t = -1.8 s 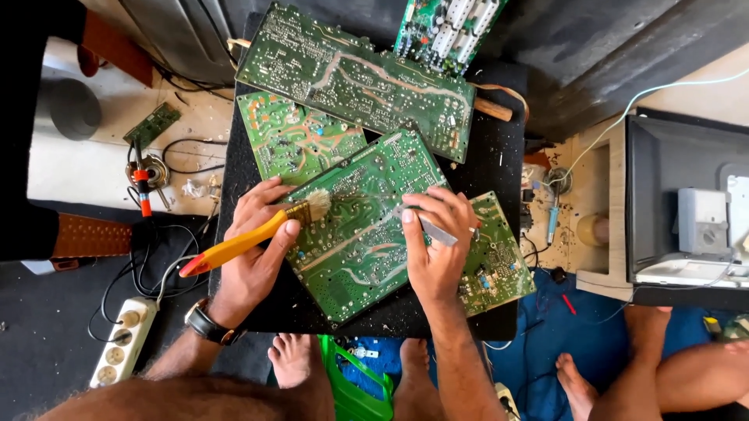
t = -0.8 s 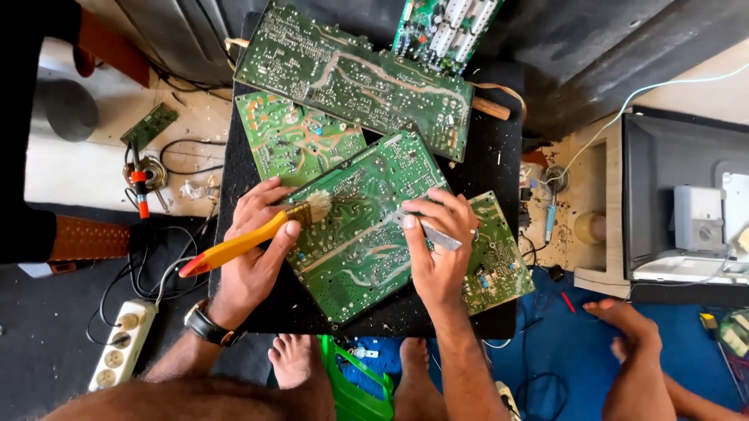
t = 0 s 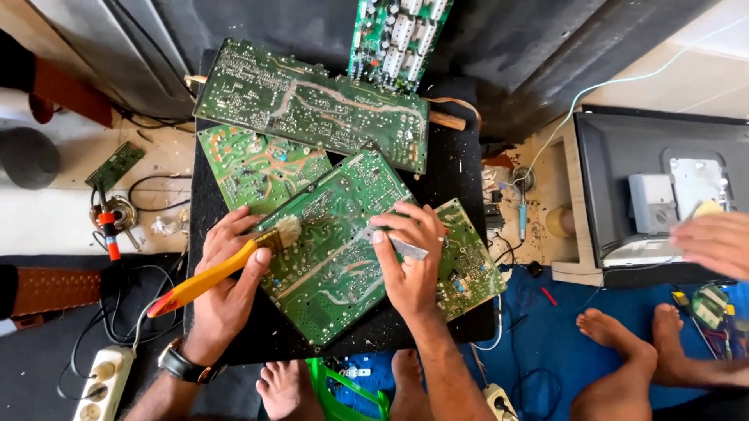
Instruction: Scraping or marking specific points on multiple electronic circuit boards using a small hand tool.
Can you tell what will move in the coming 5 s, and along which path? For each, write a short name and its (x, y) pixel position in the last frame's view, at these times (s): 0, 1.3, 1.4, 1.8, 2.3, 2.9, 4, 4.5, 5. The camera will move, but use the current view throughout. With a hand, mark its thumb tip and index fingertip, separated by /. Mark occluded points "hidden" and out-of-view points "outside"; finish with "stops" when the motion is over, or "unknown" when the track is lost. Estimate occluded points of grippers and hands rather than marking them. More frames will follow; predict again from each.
yellow-handled paintbrush: (227, 268) (226, 270) (227, 270) (226, 268) (226, 270) (227, 270) (224, 268) (221, 259) (190, 202)
silver cutter blade: (397, 243) (396, 243) (398, 240) (399, 242) (398, 244) (398, 245) (395, 247) (390, 242) (432, 246)
left hand: (272, 250)/(269, 242) (272, 251)/(269, 241) (270, 252)/(269, 241) (267, 254)/(269, 244) (268, 255)/(271, 244) (269, 255)/(270, 242) (264, 255)/(266, 245) (259, 249)/(260, 234) (255, 211)/(247, 203)
right hand: (375, 229)/(374, 247) (375, 231)/(371, 243) (375, 227)/(373, 237) (378, 233)/(374, 234) (375, 235)/(371, 238) (375, 236)/(370, 241) (376, 238)/(371, 247) (372, 233)/(370, 240) (411, 235)/(410, 238)

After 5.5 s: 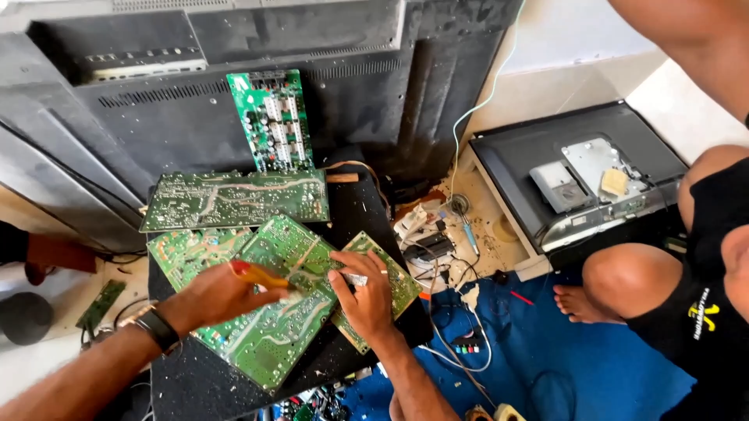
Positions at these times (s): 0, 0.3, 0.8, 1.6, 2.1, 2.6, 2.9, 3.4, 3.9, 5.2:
yellow-handled paintbrush: (264, 278) (232, 254) (234, 242) (273, 284) (280, 288) (258, 265) (246, 250) (256, 268) (271, 289) (239, 258)
left hand: (284, 289)/(279, 283) (248, 262)/(243, 260) (250, 246)/(247, 244) (290, 301)/(291, 304) (297, 302)/(306, 303) (280, 273)/(280, 274) (250, 247)/(262, 251) (263, 273)/(260, 281) (283, 301)/(283, 304) (259, 268)/(262, 264)
right hand: (329, 271)/(331, 274) (331, 271)/(332, 274) (330, 276)/(331, 258) (329, 274)/(329, 270) (329, 274)/(329, 269) (332, 274)/(332, 266) (332, 274)/(334, 274) (332, 272)/(332, 262) (332, 273)/(333, 274) (330, 275)/(332, 258)

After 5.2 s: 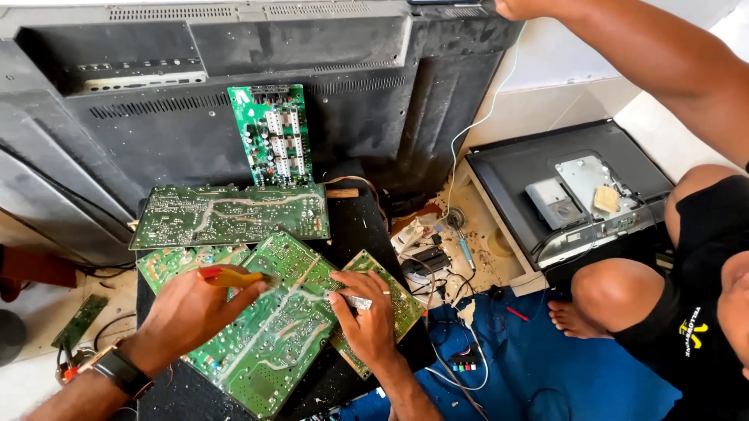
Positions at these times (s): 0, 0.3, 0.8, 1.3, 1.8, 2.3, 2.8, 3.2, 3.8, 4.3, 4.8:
yellow-handled paintbrush: (238, 278) (262, 297) (270, 306) (185, 276) (183, 269) (229, 284) (224, 278) (228, 267) (200, 259) (169, 271) (171, 273)
left hand: (258, 289)/(261, 283) (282, 309)/(276, 313) (284, 321)/(275, 320) (218, 277)/(207, 260) (219, 271)/(212, 250) (265, 291)/(269, 271) (255, 288)/(261, 272) (244, 273)/(246, 263) (224, 266)/(220, 254) (202, 270)/(205, 273) (206, 274)/(207, 279)
right hand: (332, 296)/(334, 277) (333, 295)/(333, 280) (331, 295)/(332, 293) (329, 295)/(330, 292) (331, 294)/(331, 293) (331, 295)/(334, 276) (328, 296)/(329, 288) stops

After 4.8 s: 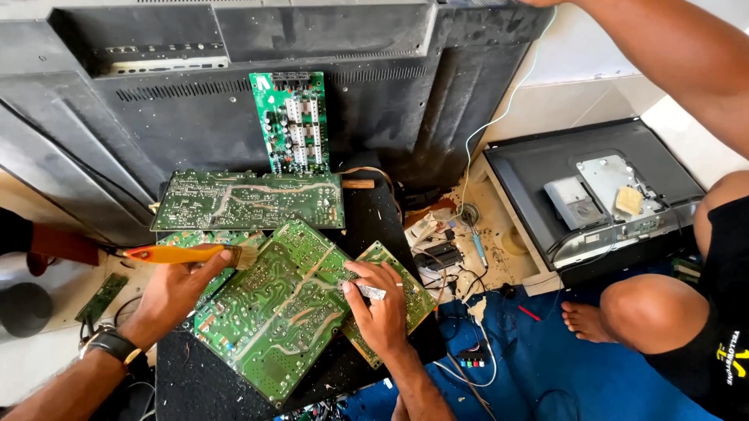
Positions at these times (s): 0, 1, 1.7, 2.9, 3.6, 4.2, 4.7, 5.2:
yellow-handled paintbrush: (191, 254) (264, 285) (260, 259) (252, 305) (243, 313) (239, 301) (241, 305) (228, 305)
left hand: (224, 257)/(224, 262) (284, 303)/(286, 296) (274, 263)/(252, 267) (282, 292)/(284, 272) (280, 298)/(280, 277) (262, 302)/(256, 293) (260, 308)/(256, 297) (258, 313)/(252, 301)

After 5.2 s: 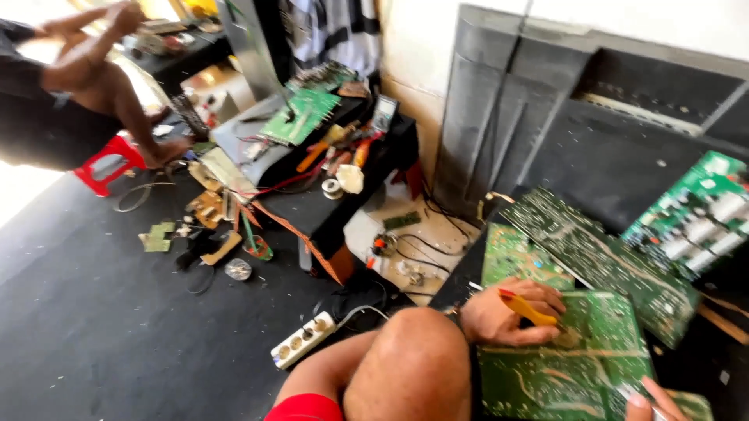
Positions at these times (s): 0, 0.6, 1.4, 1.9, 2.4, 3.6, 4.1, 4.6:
yellow-handled paintbrush: (532, 312) (528, 310) (532, 308) (534, 309) (535, 307) (529, 325) (516, 328) (489, 317)
left hand: (553, 342)/(552, 328) (566, 330)/(568, 324) (572, 325)/(573, 322) (576, 329)/(573, 325) (576, 328)/(572, 327) (570, 349)/(568, 345) (551, 350)/(555, 347) (510, 330)/(503, 328)

